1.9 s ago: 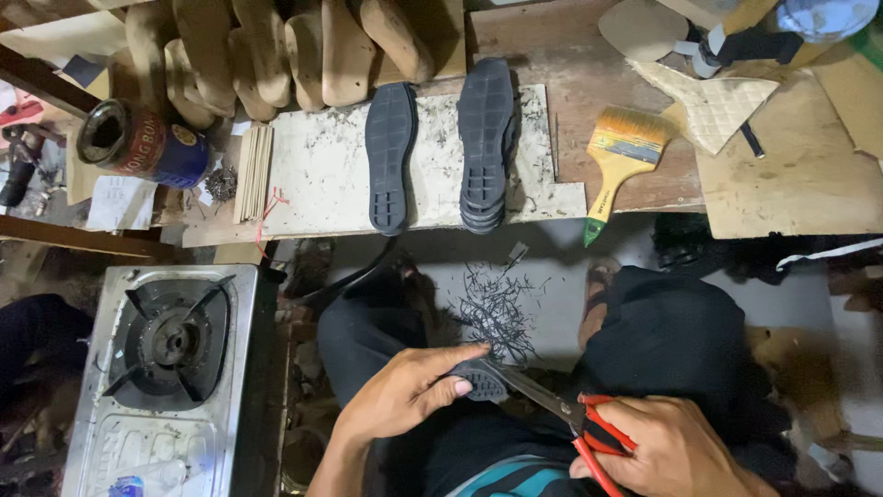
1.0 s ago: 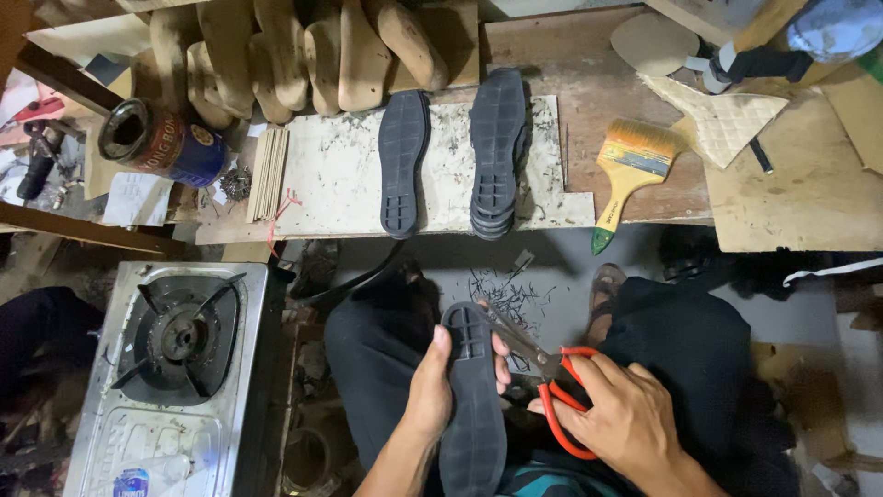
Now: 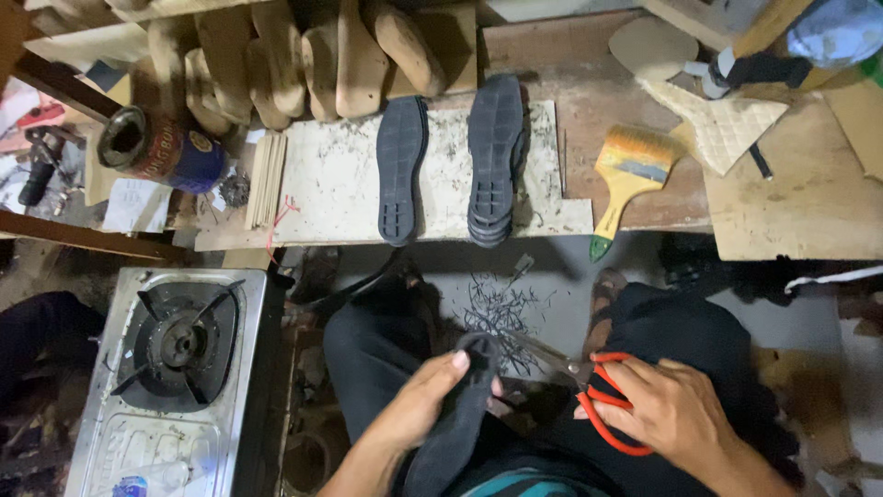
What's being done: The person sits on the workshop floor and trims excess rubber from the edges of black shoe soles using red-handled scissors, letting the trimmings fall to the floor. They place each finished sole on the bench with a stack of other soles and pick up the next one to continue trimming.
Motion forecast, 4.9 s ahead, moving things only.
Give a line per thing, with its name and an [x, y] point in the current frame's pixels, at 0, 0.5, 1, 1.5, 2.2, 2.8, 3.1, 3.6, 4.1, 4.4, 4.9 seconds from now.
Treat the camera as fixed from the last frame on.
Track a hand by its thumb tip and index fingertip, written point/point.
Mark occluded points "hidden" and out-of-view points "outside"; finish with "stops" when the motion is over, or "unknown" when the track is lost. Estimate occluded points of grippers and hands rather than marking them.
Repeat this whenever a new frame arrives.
red-handled scissors: [579, 373] [584, 396] [580, 388] [578, 387] [578, 383] [586, 373] [592, 390] [567, 412] [549, 405] stops
black rubber shoe sole: [453, 418] [393, 164] stops
black rubber shoe sole: [494, 152] [494, 152] [494, 152] [494, 152] [495, 147] [511, 244] [503, 308] [446, 311] [467, 342] [476, 353] [484, 361]
left hand: [470, 347]/[503, 375] [395, 207]/[344, 189] [410, 219]/[360, 201] [419, 219]/[375, 198] [512, 193]/[475, 176] [509, 324]/[522, 285] [510, 338]/[511, 306] [453, 315]/[451, 293] [478, 343]/[481, 321] [484, 353]/[484, 329] [496, 370]/[497, 347]
right hand: [593, 413]/[603, 362] [584, 423]/[603, 388] [585, 420]/[602, 377] [581, 412]/[600, 377] [580, 407]/[599, 373] [572, 398]/[586, 390] [576, 420]/[583, 407] [575, 449]/[571, 407] [542, 442]/[550, 398] [546, 451]/[549, 409] [544, 447]/[548, 408]

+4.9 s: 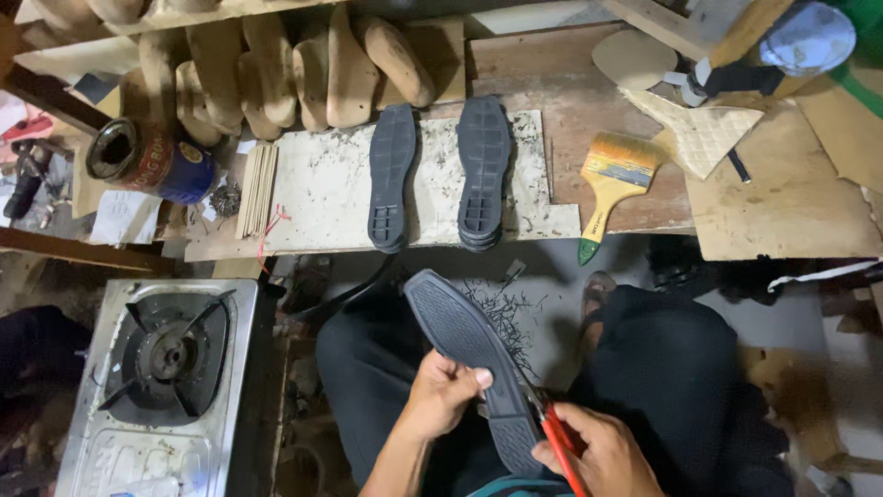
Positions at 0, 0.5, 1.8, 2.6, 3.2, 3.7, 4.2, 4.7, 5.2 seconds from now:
red-handled scissors: [541, 409] [537, 403] [543, 403] [544, 394] [546, 402] [544, 398] [557, 413] [559, 410] [569, 425]
black rubber shoe sole: [477, 366] [481, 362] [483, 374] [490, 383] [481, 372] [485, 380] [466, 369] [481, 392] [485, 399]
left hand: [489, 375]/[489, 352] [492, 390]/[494, 362] [475, 371]/[475, 339] [480, 385]/[482, 357] [465, 363]/[476, 337] [468, 372]/[483, 352] [451, 361]/[462, 343] [469, 386]/[481, 374] [474, 392]/[489, 380]
right hand: [538, 451]/[541, 412] [523, 442]/[540, 391] [535, 448]/[548, 387] [535, 444]/[549, 388] [535, 444]/[550, 408] [533, 442]/[551, 408] [564, 466]/[575, 451] [553, 467]/[556, 402] [572, 479]/[575, 423]

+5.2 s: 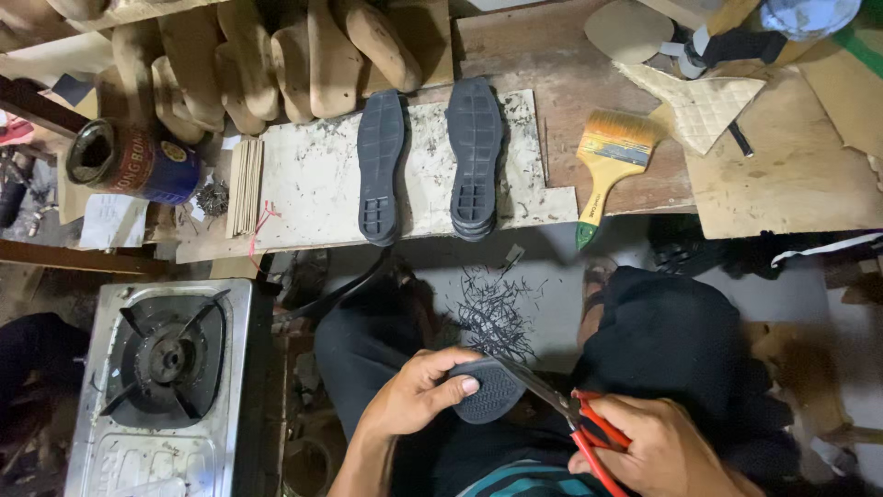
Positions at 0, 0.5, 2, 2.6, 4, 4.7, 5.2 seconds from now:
red-handled scissors: [571, 411] [567, 379] [552, 386] [557, 406] [574, 402] [551, 402] [547, 409]
black rubber shoe sole: [486, 389] [504, 401] [432, 331] [429, 336] [455, 345] [468, 352] [478, 364]
left hand: [474, 383]/[488, 371] [495, 396]/[512, 378] [440, 345]/[435, 321] [441, 353]/[433, 323] [434, 353]/[456, 328] [469, 359]/[466, 321] [474, 357]/[480, 331]
right hand: [576, 466]/[577, 409] [570, 436]/[577, 404] [546, 431]/[558, 379] [556, 453]/[560, 401] [570, 444]/[583, 420] [545, 444]/[560, 421] [544, 445]/[546, 419]

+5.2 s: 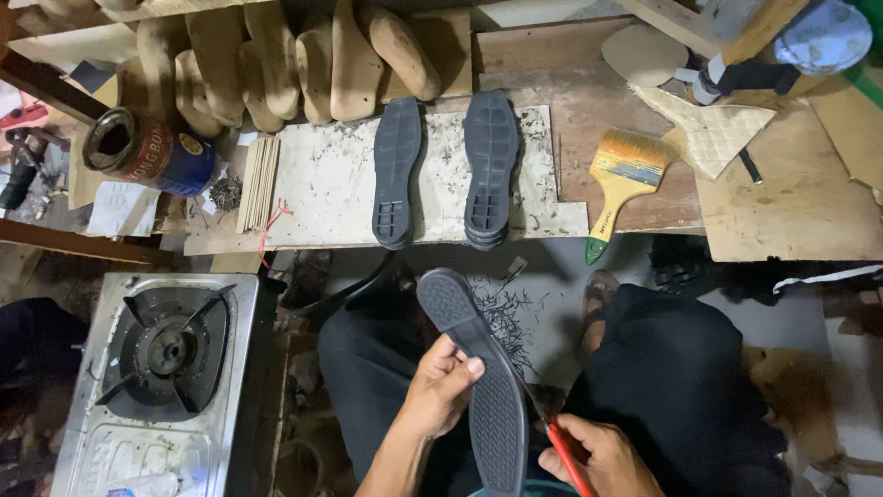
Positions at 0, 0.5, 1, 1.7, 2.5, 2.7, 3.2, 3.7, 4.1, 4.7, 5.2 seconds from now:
red-handled scissors: [548, 422] [550, 423] [554, 419] [545, 417] [546, 403] [557, 419] [548, 402] [583, 418] [565, 393] [547, 378] [566, 389]
black rubber shoe sole: [483, 373] [490, 377] [502, 377] [485, 378] [489, 376] [475, 373] [486, 382] [479, 376] [459, 395] [482, 410] [457, 423]
left hand: [479, 365]/[486, 340] [490, 368]/[500, 337] [500, 376]/[511, 342] [453, 335]/[462, 319] [472, 365]/[482, 344] [465, 371]/[476, 343] [474, 384]/[490, 355] [468, 382]/[481, 340] [429, 321]/[477, 304] [457, 349]/[508, 379] [459, 355]/[492, 402]
right hand: [543, 458]/[546, 432] [544, 455]/[541, 417] [548, 434]/[538, 424] [539, 454]/[549, 434] [531, 447]/[551, 410] [545, 463]/[559, 411] [537, 450]/[552, 391] [580, 466]/[592, 408] [551, 428]/[575, 377] [538, 418]/[562, 369] [569, 433]/[585, 378]

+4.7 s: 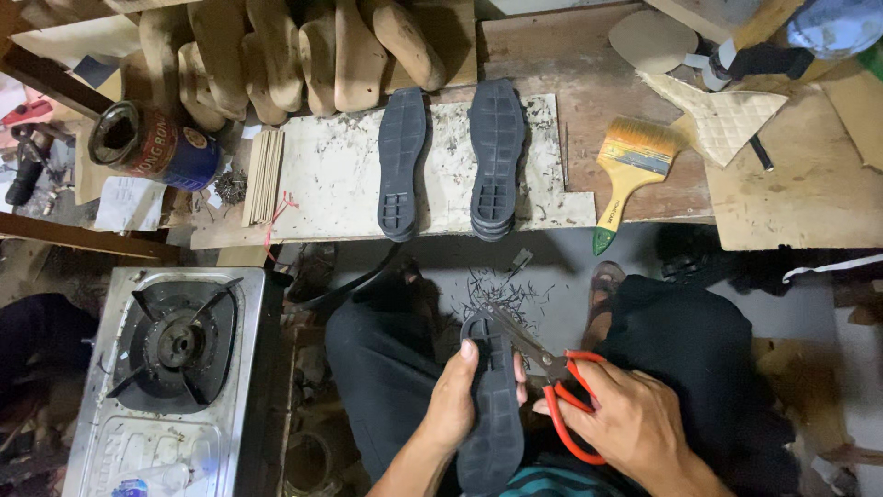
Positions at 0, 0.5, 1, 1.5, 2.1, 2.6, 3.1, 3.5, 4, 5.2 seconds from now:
red-handled scissors: [555, 369] [574, 380] [594, 378] [593, 396] [583, 388] [581, 386] [583, 385] [599, 366] [593, 385] [564, 418]
black rubber shoe sole: [490, 400] [465, 413] [427, 356] [390, 157] [398, 156] stops
black rubber shoe sole: [495, 155] [495, 155] [495, 155] [495, 155] [495, 155] [497, 146] [451, 161] [459, 252] [449, 285] [452, 328]
left hand: [464, 341]/[516, 370] [467, 346]/[500, 393] [401, 313]/[426, 277] [414, 214]/[387, 198] [413, 216]/[387, 195] [527, 210]/[490, 189] [426, 199]/[442, 174] [455, 284]/[457, 247] [467, 307]/[462, 279] [476, 365]/[475, 343]
right hand: [546, 408]/[569, 360] [577, 423]/[592, 368] [603, 415]/[609, 371] [591, 426]/[603, 384] [584, 412]/[601, 372] [583, 406]/[598, 366] [589, 407]/[607, 370] [586, 393]/[604, 392] [588, 425]/[588, 391] [558, 465]/[570, 413]

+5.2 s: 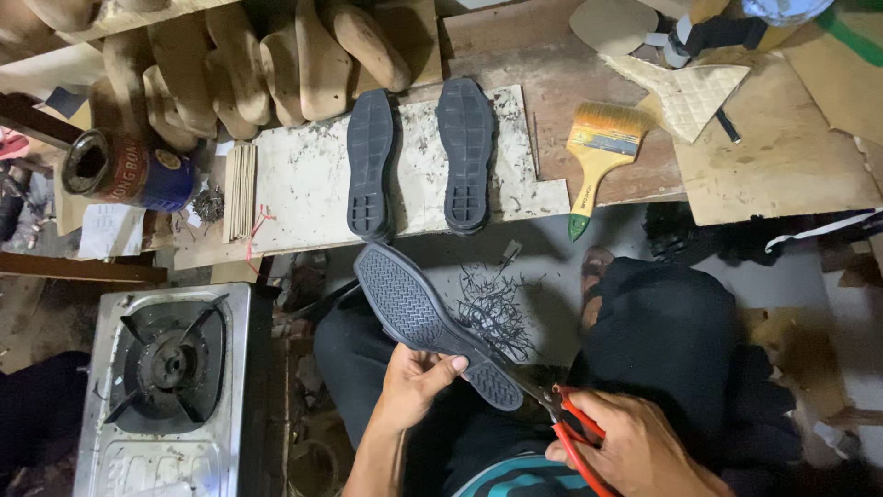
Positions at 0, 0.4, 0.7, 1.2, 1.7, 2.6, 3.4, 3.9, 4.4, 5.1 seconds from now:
red-handled scissors: [552, 405] [561, 416] [552, 411] [546, 410] [551, 417] [568, 418] [546, 373] [554, 374] [539, 371] [549, 379]
black rubber shoe sole: [436, 326] [437, 331] [440, 331] [451, 337] [461, 350] [488, 351] [503, 370] [501, 365] [494, 369] [468, 358]
left hand: [463, 360]/[460, 339] [442, 351]/[448, 332] [454, 348]/[455, 329] [469, 356]/[470, 341] [475, 364]/[474, 332] [469, 348]/[484, 329] [505, 375]/[509, 354] [495, 376]/[502, 352] [483, 361]/[486, 333] [454, 352]/[465, 334]
right hand: [549, 452]/[558, 400] [563, 458]/[581, 450] [551, 451]/[573, 446] [543, 449]/[560, 436] [547, 451]/[551, 425] [560, 429]/[547, 419] [538, 390]/[540, 395] [547, 403]/[554, 401] [526, 409]/[542, 386] [538, 420]/[550, 387]

